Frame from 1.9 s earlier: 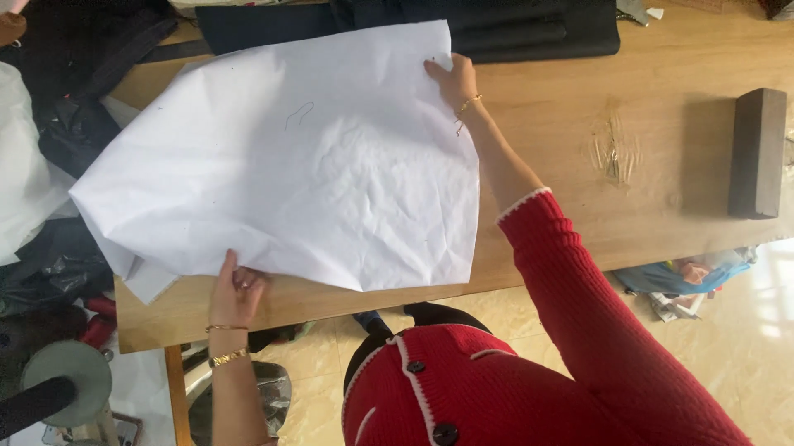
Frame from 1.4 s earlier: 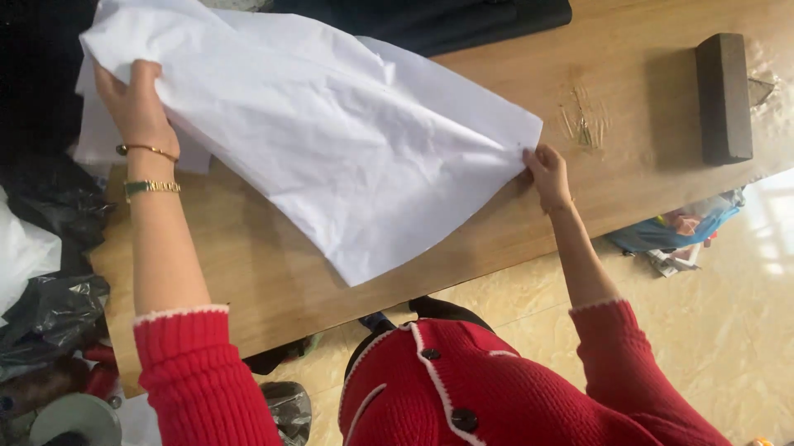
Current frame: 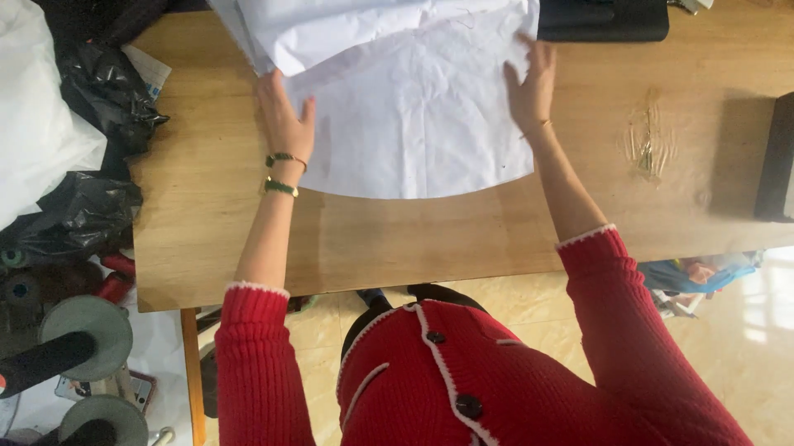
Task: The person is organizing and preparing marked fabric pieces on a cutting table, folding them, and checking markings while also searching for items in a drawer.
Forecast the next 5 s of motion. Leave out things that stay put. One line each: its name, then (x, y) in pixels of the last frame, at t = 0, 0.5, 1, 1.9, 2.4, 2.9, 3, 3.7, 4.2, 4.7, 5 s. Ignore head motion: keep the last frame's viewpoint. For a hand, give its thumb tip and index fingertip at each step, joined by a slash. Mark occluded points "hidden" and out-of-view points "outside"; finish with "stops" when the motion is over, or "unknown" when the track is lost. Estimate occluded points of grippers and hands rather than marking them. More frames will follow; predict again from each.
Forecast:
white fabric piece: (403, 68) (396, 93) (388, 108) (383, 139) stops
wide wooden drawer with cloths and wallet: hidden hidden hidden hidden hidden hidden hidden hidden hidden (360, 283) (377, 309)
left hand: (306, 96)/(274, 70) (305, 162)/(289, 145) (283, 182)/(271, 188) (399, 231)/(397, 218) (291, 199)/(277, 187) (335, 295)/(306, 294) (350, 291)/(335, 285) (355, 258)/(340, 250) (364, 251)/(345, 250) (378, 289)/(367, 288) (390, 332)/(382, 333)
right hand: (508, 68)/(514, 38) (412, 163)/(398, 151) (439, 182)/(427, 171) (456, 201)/(456, 187) (494, 217)/(496, 199) (487, 318)/(493, 294) (485, 328)/(492, 302) (486, 337)/(490, 314) (497, 346)/(501, 323) (513, 363)/(522, 338) (499, 362)/(503, 344)

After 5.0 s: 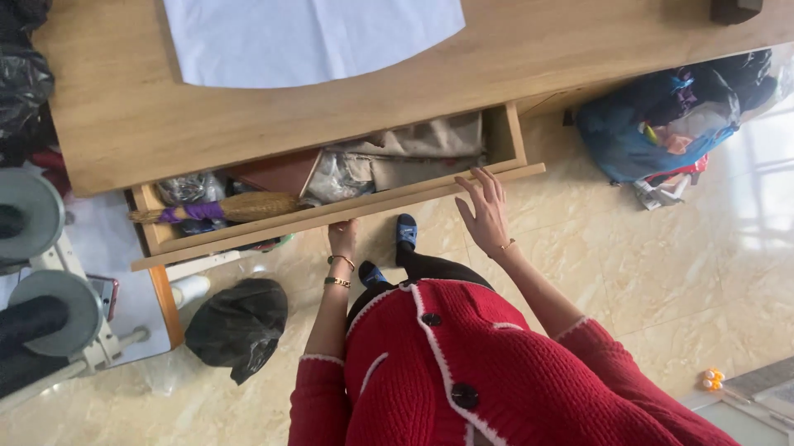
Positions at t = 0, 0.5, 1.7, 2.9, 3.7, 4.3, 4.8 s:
wide wooden drawer with cloths and wallet: (335, 186) (341, 204) (320, 221) (320, 221) (337, 214) (340, 188) hidden
small straw brush with purple band: (223, 209) (223, 209) (403, 211) (393, 227) (407, 227) (407, 227) hidden
left hand: (358, 217)/(350, 222) (373, 267)/(370, 267) (385, 308)/(372, 292) (342, 353)/(339, 336) (369, 307)/(369, 298) (361, 218)/(360, 216) (375, 144)/(375, 157)
right hand: (458, 198)/(457, 176) (426, 235)/(431, 228) (440, 208)/(436, 196) (389, 239)/(370, 237) (460, 260)/(465, 234) (474, 187)/(496, 177) (530, 152)/(548, 125)

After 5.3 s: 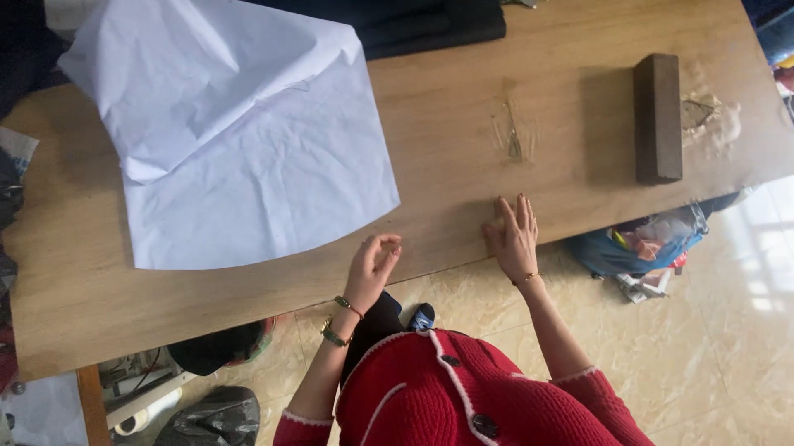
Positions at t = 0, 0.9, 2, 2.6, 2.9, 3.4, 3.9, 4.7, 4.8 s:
folded black fabric with chalk marks: (416, 22) (416, 22) (402, 6) (395, 17) (397, 19) (399, 23) outside outside outside
left hand: (400, 252)/(399, 241) (273, 164)/(246, 137) (277, 163)/(252, 137) (277, 160)/(252, 135) (278, 161)/(253, 134) (276, 162)/(251, 136) (270, 154)/(247, 131) (275, 158)/(252, 136) (278, 163)/(250, 136)
right hand: (487, 226)/(502, 199) outside outside outside unknown

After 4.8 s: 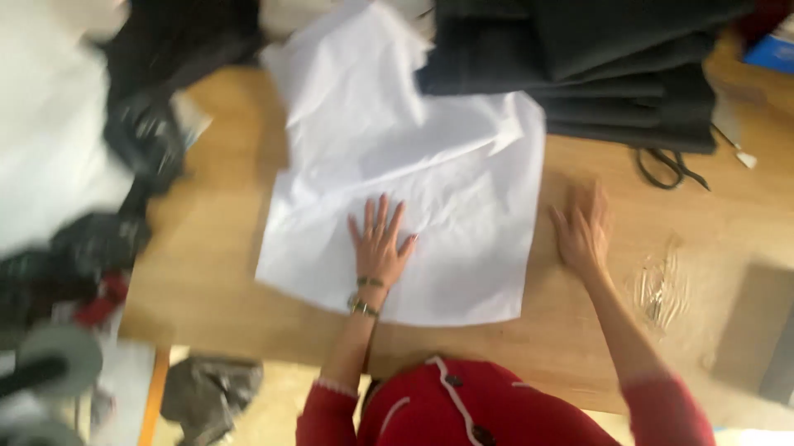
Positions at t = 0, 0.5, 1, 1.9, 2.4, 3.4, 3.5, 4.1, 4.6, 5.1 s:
black plastic bag holding white cloth: (130, 167) (130, 167) (130, 167) (130, 167) (130, 167) (165, 143) (145, 144) (119, 124) (123, 129) (122, 131)
cream rounded pad: hidden hidden hidden hidden hidden (141, 250) (141, 250) (141, 250) (141, 238) (139, 222)
left hand: (415, 236)/(402, 202) (471, 354)/(460, 326) (483, 364)/(462, 341) (343, 401)/(339, 384) (202, 371)/(194, 362) (188, 309)/(160, 290) (186, 311)/(158, 291) (155, 299)/(144, 283) (146, 245)/(122, 255) (109, 213)/(123, 215)
right hand: (550, 208)/(574, 183) (606, 390)/(616, 360) outside outside (172, 366)/(154, 349) (163, 215)/(139, 195) (145, 200)/(118, 194) (113, 135)/(111, 140) (120, 148)/(116, 144) (122, 167)/(132, 151)

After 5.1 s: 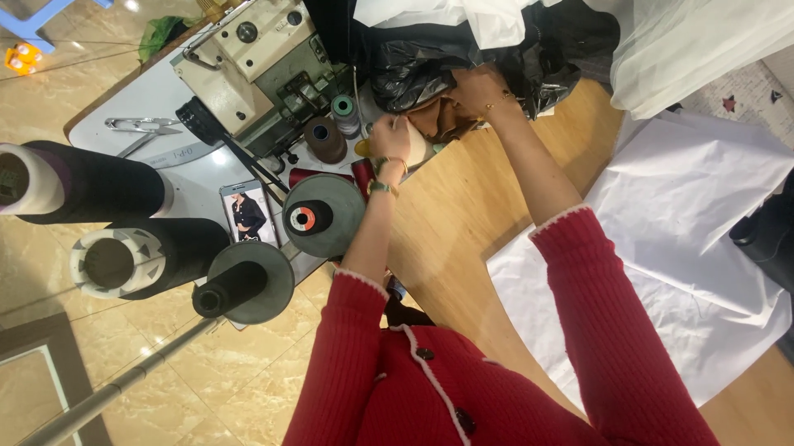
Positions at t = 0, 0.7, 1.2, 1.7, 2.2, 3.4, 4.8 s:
black plastic bag holding white cloth: (465, 62) (466, 62) (470, 75) (466, 76) (473, 49) (452, 135) hidden
brown fabric piece: (440, 119) (440, 119) (440, 119) (425, 134) (445, 109) hidden hidden
left hand: (402, 116)/(404, 124) (407, 120)/(387, 114) (410, 102)/(387, 95) (420, 88)/(399, 95) (428, 72)/(429, 75) (447, 305)/(454, 276) outside
right hand: (442, 90)/(454, 82) (435, 92)/(466, 93) (445, 145)/(436, 119) (451, 151)/(440, 144) (460, 89)/(452, 83) (499, 344)/(510, 323) outside

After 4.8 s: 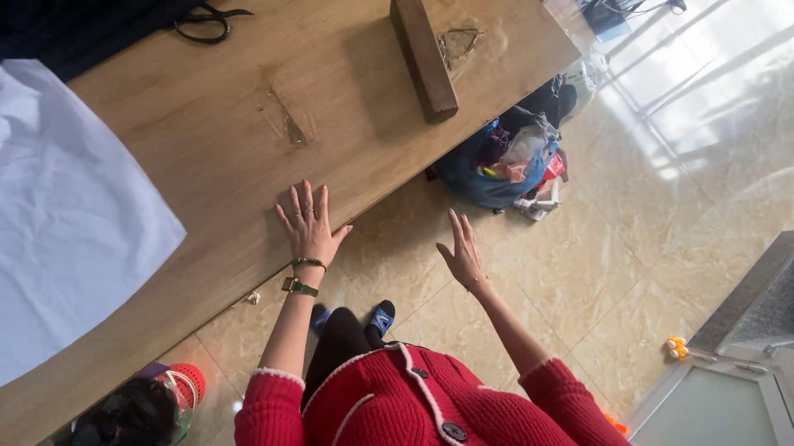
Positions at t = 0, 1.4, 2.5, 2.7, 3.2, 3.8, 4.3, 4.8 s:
left hand: (348, 229)/(323, 187) (448, 234)/(424, 215) (490, 344)/(468, 320) (488, 327)/(460, 301) (427, 271)/(405, 256) (344, 411)/(324, 413) outside outside
right hand: (438, 245)/(450, 208) (423, 175)/(420, 173) (508, 281)/(504, 280) (498, 263)/(496, 262) (445, 193)/(435, 179) (275, 351)/(233, 341) (134, 379)/(143, 344) (66, 417)/(76, 400)

